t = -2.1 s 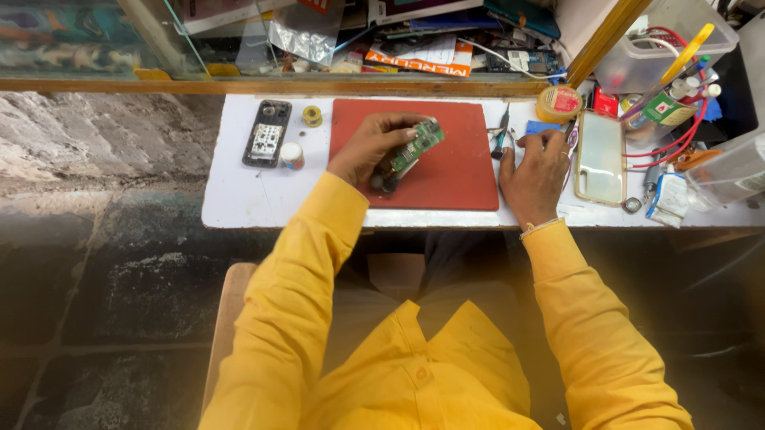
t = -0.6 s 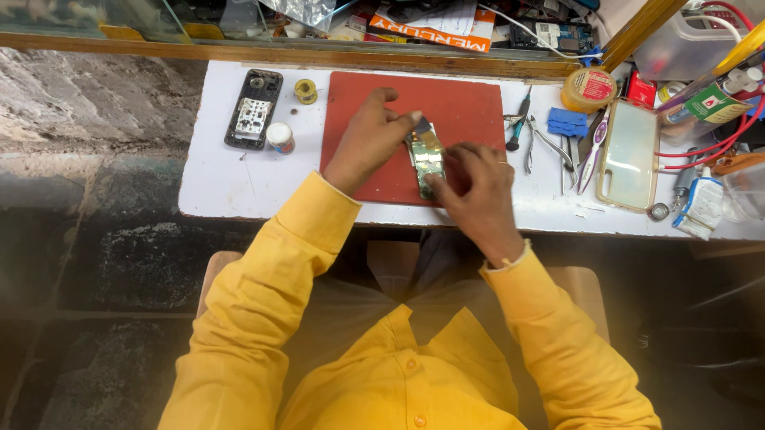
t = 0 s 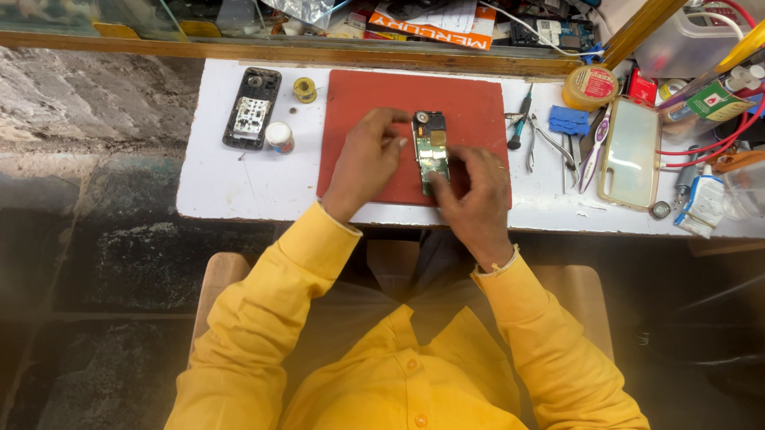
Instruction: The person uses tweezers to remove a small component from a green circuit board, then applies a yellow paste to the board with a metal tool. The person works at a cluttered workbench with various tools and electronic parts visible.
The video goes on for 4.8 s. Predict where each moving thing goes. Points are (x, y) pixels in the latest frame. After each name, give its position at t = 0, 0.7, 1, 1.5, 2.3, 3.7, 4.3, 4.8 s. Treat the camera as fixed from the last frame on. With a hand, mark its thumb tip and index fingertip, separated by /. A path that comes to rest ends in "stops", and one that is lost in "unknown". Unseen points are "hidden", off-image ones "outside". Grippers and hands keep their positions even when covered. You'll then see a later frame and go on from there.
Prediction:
green phone circuit board: (432, 152) (428, 151) (430, 153) (427, 164) (419, 169) (416, 174) (423, 174) (424, 148)
left hand: (401, 142)/(406, 122) (398, 182)/(419, 167) (406, 182)/(424, 163) (412, 178)/(421, 146) (414, 204)/(423, 171) (404, 187)/(410, 171) (411, 192)/(412, 176) (417, 134)/(416, 133)
right hand: (434, 176)/(451, 152) (449, 198)/(439, 175) (422, 198)/(452, 173) (456, 191)/(459, 162) (425, 222)/(436, 179) (454, 200)/(464, 164) (451, 198)/(448, 165) (453, 152)/(453, 129)

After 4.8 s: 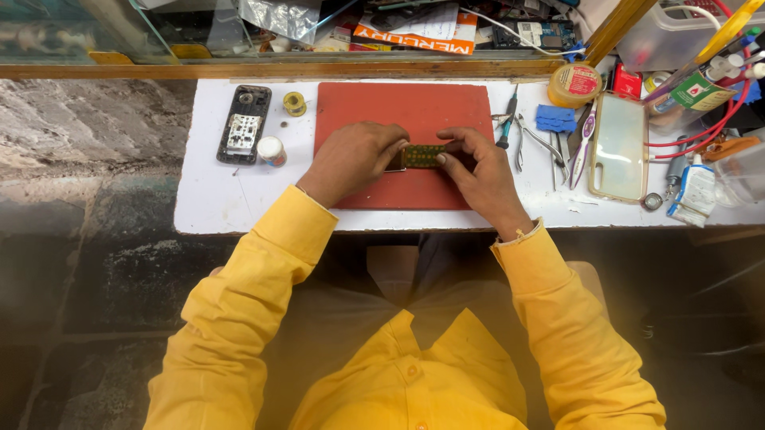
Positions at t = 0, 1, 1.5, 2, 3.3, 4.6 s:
green phone circuit board: (411, 156) (406, 176) (407, 177) (408, 175) (417, 172) (410, 171)
left hand: (404, 144)/(403, 142) (391, 202)/(398, 175) (390, 198)/(396, 172) (404, 209)/(410, 181) (410, 206)/(421, 178) (395, 195)/(394, 184)
right hand: (440, 159)/(439, 137) (441, 198)/(437, 167) (443, 191)/(443, 161) (438, 205)/(442, 170) (427, 217)/(435, 191) (470, 191)/(479, 183)

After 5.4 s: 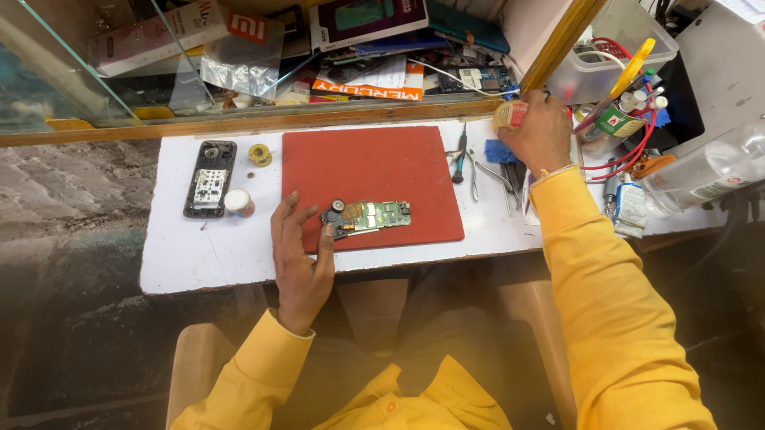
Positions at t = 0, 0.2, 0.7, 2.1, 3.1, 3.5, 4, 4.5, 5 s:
yellow flux paste jar: (510, 119) (523, 105) (370, 288) (270, 249) (241, 242) (289, 171) (305, 166) stops
round jar lid with red label: (515, 115) (528, 101) (384, 286) (485, 232) (488, 144) (452, 152) (429, 154) stops
black and teal screwdriver: (460, 153) (460, 153) (460, 153) (460, 153) (465, 130) (474, 139) stops
left hand: (327, 228)/(315, 212) (325, 227)/(311, 210) (376, 321)/(355, 259) (216, 247)/(268, 220) (188, 245)/(232, 213) (252, 154)/(305, 153) (271, 145)/(314, 150) stops
right hand: (500, 130)/(526, 97) (512, 118)/(542, 82) (377, 311)/(382, 251) (497, 222)/(475, 216) (495, 143)/(482, 137) (429, 167)/(457, 128) (433, 167)/(435, 145) (579, 194)/(584, 191) (362, 382)/(375, 364)

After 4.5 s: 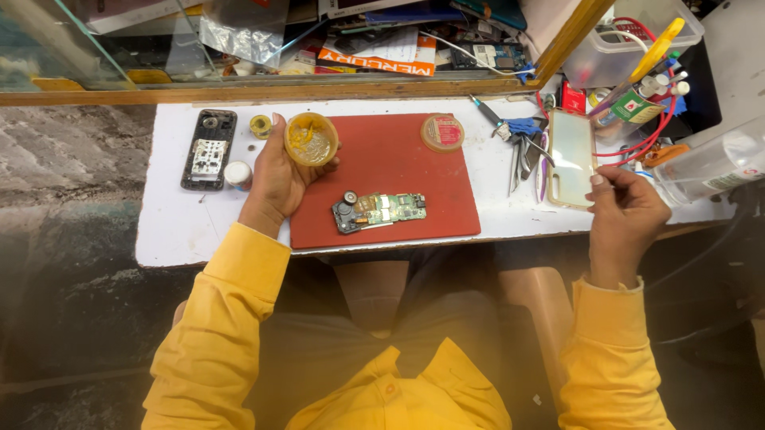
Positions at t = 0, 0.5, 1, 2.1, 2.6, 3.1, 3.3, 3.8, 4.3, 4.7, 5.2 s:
thin metal pry stick: hidden hidden hidden hidden hidden hidden hidden hidden hidden (489, 187) (497, 164)
right hand: (595, 177)/(601, 173) (366, 362)/(379, 344) (343, 303)/(344, 299) (454, 320)/(465, 311) (469, 319)/(488, 304) (493, 178)/(506, 170) (500, 178)/(513, 163) (506, 181)/(513, 182) (516, 196)/(525, 193) (511, 203)/(518, 197) (500, 173)/(511, 175)

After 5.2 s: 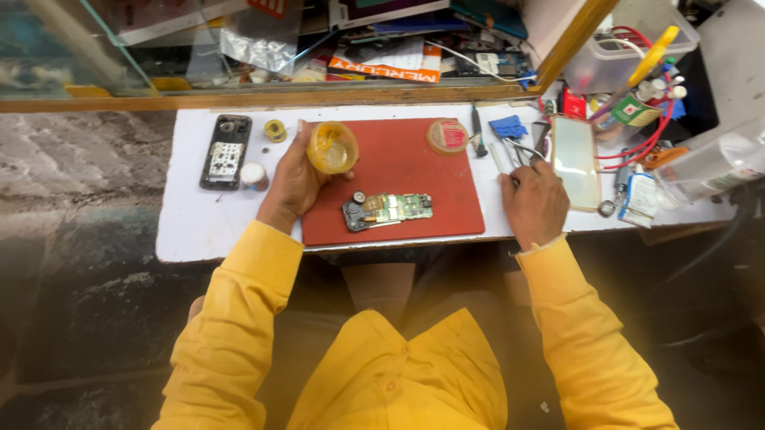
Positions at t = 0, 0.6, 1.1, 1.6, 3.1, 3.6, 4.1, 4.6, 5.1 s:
clear phone case: (575, 162) (583, 125) (601, 117) (583, 139) stops
curved metal tweezers: hidden hidden hidden hidden (573, 163) (555, 122) (555, 131) (560, 163) (406, 184)
thin metal pry stick: (501, 167) (545, 164) stops
purple and white toothbrush: (549, 149) (549, 149) (549, 149) (549, 149) hidden (571, 186) hidden hidden hidden
right hand: (503, 177)/(514, 178) (574, 158)/(586, 157) (606, 151)/(607, 139) (536, 166)/(541, 163) (553, 188)/(546, 182) (530, 135)/(520, 138) (540, 135)/(530, 138) (543, 146)/(531, 127) (390, 181)/(392, 167)

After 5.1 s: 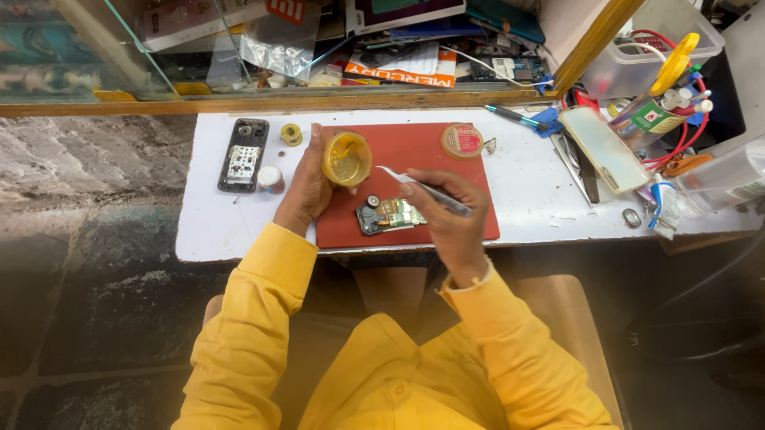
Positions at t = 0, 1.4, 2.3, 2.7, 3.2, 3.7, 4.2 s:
yellow flux paste jar: (347, 159) (360, 163) (366, 156) (366, 154) (368, 156) (360, 142) (362, 143)
curved metal tweezers: (424, 191) (395, 191) (405, 173) (423, 167) (404, 181) (429, 165) (451, 196)
left hand: (313, 125)/(357, 141) (333, 128)/(370, 140) (375, 190)/(370, 130) (375, 186)/(370, 127) (373, 183)/(371, 130) (372, 168)/(353, 115) (372, 168)/(353, 120)
right hand: (408, 188)/(411, 173) (381, 192)/(381, 175) (394, 173)/(396, 156) (414, 167)/(419, 151) (396, 177)/(394, 164) (422, 166)/(426, 151) (444, 198)/(450, 180)

